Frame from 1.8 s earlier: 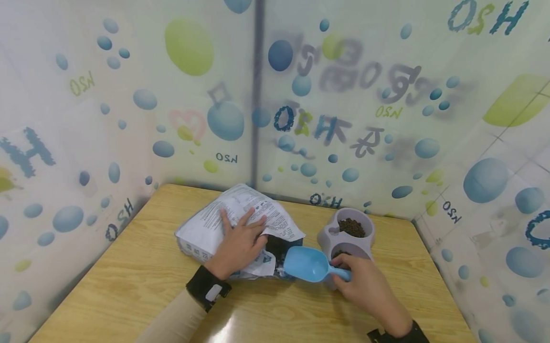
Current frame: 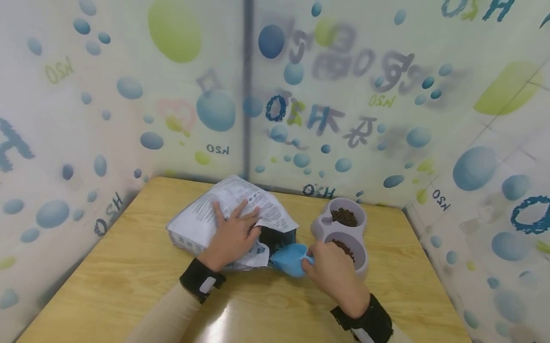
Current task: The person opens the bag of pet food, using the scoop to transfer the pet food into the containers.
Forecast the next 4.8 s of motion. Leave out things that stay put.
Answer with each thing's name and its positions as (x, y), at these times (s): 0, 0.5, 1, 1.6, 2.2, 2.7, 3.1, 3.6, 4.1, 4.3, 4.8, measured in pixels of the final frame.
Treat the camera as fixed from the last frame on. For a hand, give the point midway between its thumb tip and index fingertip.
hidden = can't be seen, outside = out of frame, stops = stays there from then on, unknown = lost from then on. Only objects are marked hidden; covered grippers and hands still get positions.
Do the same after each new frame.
blue plastic scoop: (293, 259) (289, 256) (288, 255) (288, 254) (289, 255) (290, 254) (289, 252) (290, 253) (294, 256) (297, 258) (312, 258)
right hand: (302, 262) (297, 263) (294, 260) (294, 261) (297, 263) (300, 263) (303, 262) (305, 263) (310, 267) (314, 269) (328, 268)

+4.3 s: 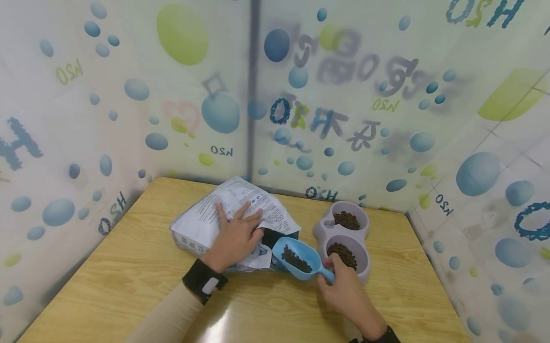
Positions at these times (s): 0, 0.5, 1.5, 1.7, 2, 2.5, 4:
blue plastic scoop: (299, 260) (315, 260) (344, 247) (349, 246) (357, 246) (363, 248) (369, 246)
right hand: (316, 272) (331, 271) (359, 255) (365, 254) (372, 254) (377, 256) (378, 256)

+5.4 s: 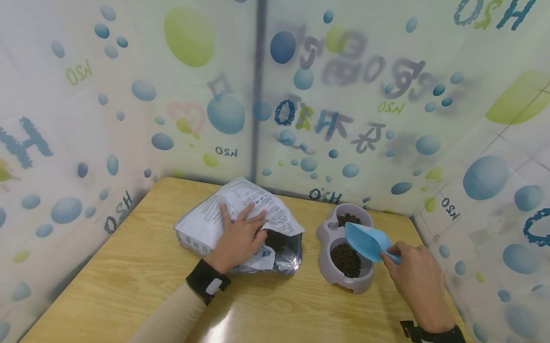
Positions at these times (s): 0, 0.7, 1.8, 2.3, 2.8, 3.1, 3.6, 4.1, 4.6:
blue plastic scoop: (370, 243) (369, 234) (391, 242) (395, 246) stops
right hand: (381, 255) (381, 249) (399, 260) (399, 266) (402, 263) (406, 254) (349, 238) (302, 229) (294, 230)

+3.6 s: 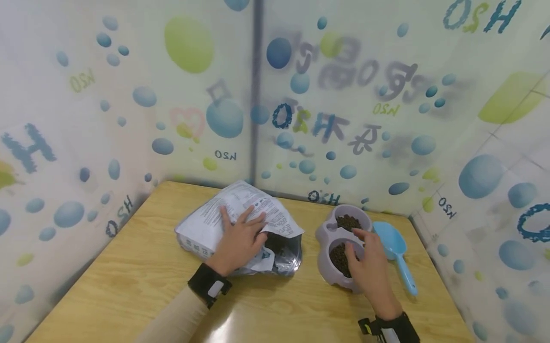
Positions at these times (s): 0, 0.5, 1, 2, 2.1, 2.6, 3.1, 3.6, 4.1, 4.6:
teal and white pet food bag: (240, 230) (240, 230) (240, 230) (240, 230) (240, 230) (240, 231) (241, 231) (246, 226) (256, 223) (263, 226)
right hand: (347, 237) (301, 230) (293, 231) (295, 232) (296, 232) (297, 232) (299, 231) (303, 226) (314, 218) (321, 208)

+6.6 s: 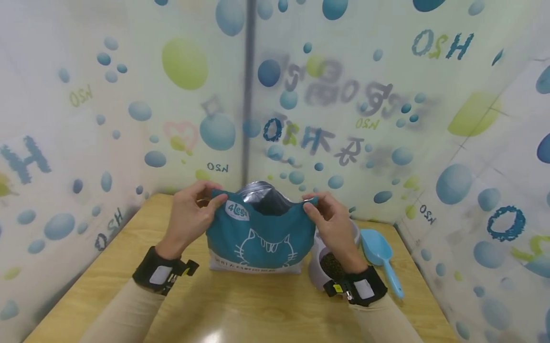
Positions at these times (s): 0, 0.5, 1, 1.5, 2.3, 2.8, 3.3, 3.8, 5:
left hand: (219, 194) (234, 198) (231, 197) (221, 194) (236, 199) (241, 199) (249, 200) (257, 202) (269, 203)
right hand: (300, 203) (296, 207) (289, 205) (296, 204) (281, 205) stops

